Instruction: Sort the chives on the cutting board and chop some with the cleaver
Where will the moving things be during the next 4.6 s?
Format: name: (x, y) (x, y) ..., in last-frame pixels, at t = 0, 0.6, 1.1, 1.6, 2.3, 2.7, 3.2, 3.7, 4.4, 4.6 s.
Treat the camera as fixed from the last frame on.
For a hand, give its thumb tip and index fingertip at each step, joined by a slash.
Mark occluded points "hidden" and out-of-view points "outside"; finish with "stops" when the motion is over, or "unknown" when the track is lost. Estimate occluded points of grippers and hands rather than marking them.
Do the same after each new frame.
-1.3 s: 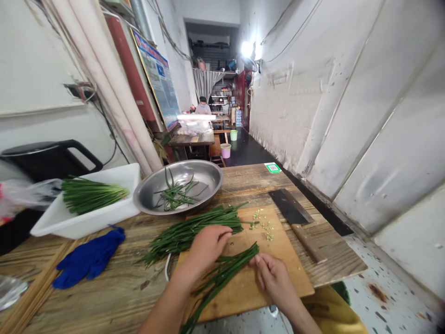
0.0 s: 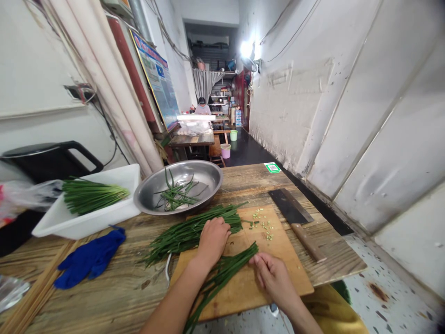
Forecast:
single chive stalk: hidden (227, 235) (229, 234) (229, 234) (230, 235) (230, 251) hidden hidden hidden hidden
left hand: (230, 232)/(230, 234) (236, 233)/(242, 229) (238, 230)/(242, 234) (238, 231)/(243, 234) (239, 232)/(245, 233) (246, 244)/(251, 254) (227, 233)/(229, 235) (230, 233)/(230, 234) (238, 231)/(241, 233) (239, 232)/(242, 233)

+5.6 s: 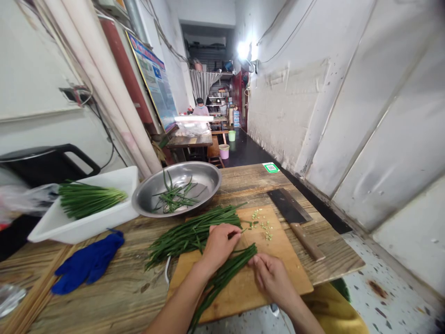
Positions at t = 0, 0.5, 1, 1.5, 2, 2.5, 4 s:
left hand: (240, 235)/(243, 235) (228, 233)/(232, 236) (232, 233)/(229, 237) (234, 233)/(236, 234) (229, 232)/(236, 228) (233, 230)/(235, 231) (236, 232)/(238, 243)

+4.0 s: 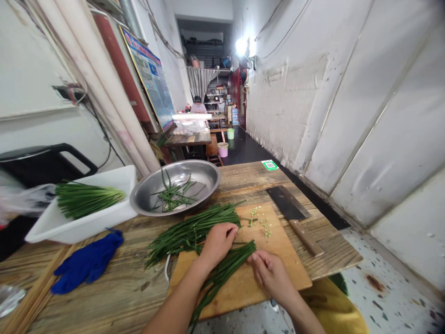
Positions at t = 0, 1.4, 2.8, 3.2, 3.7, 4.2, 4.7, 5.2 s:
left hand: (235, 229)/(237, 240) (239, 232)/(243, 236) (234, 235)/(236, 236) (237, 224)/(238, 232) (237, 227)/(240, 230) stops

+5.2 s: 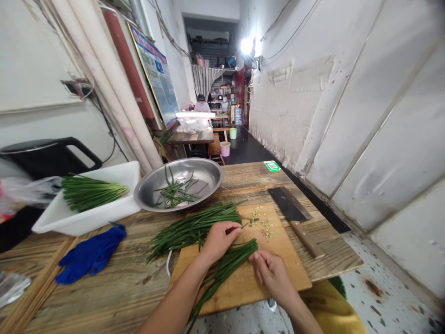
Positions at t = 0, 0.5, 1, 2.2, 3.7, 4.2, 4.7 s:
single chive stalk: (229, 231) (231, 241) hidden hidden hidden hidden hidden
left hand: (239, 230)/(244, 230) (246, 241)/(252, 244) (234, 237)/(233, 237) (239, 229)/(242, 231) (243, 237)/(249, 240) (232, 228)/(237, 230) (233, 225)/(233, 228)

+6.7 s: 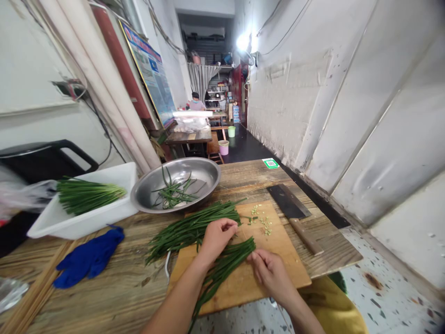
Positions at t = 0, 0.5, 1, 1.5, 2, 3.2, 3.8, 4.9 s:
left hand: (237, 227)/(238, 227) (238, 227)/(239, 227) (237, 228)/(240, 229) (242, 240)/(248, 243) (222, 245)/(225, 246) (231, 229)/(232, 229) (233, 226)/(236, 225) (238, 228)/(241, 228)

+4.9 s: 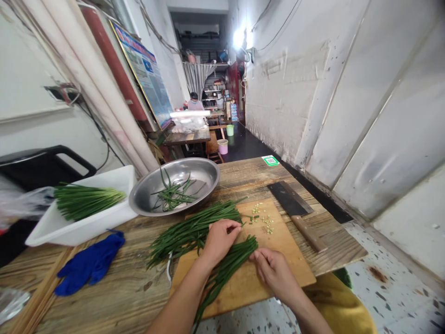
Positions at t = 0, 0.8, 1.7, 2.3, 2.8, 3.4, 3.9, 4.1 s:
left hand: (239, 228)/(242, 228) (230, 228)/(232, 232) (240, 228)/(244, 227) (238, 227)/(241, 227) (242, 227)/(243, 227) (242, 230)/(246, 229) (232, 226)/(234, 226) (231, 224)/(234, 223)

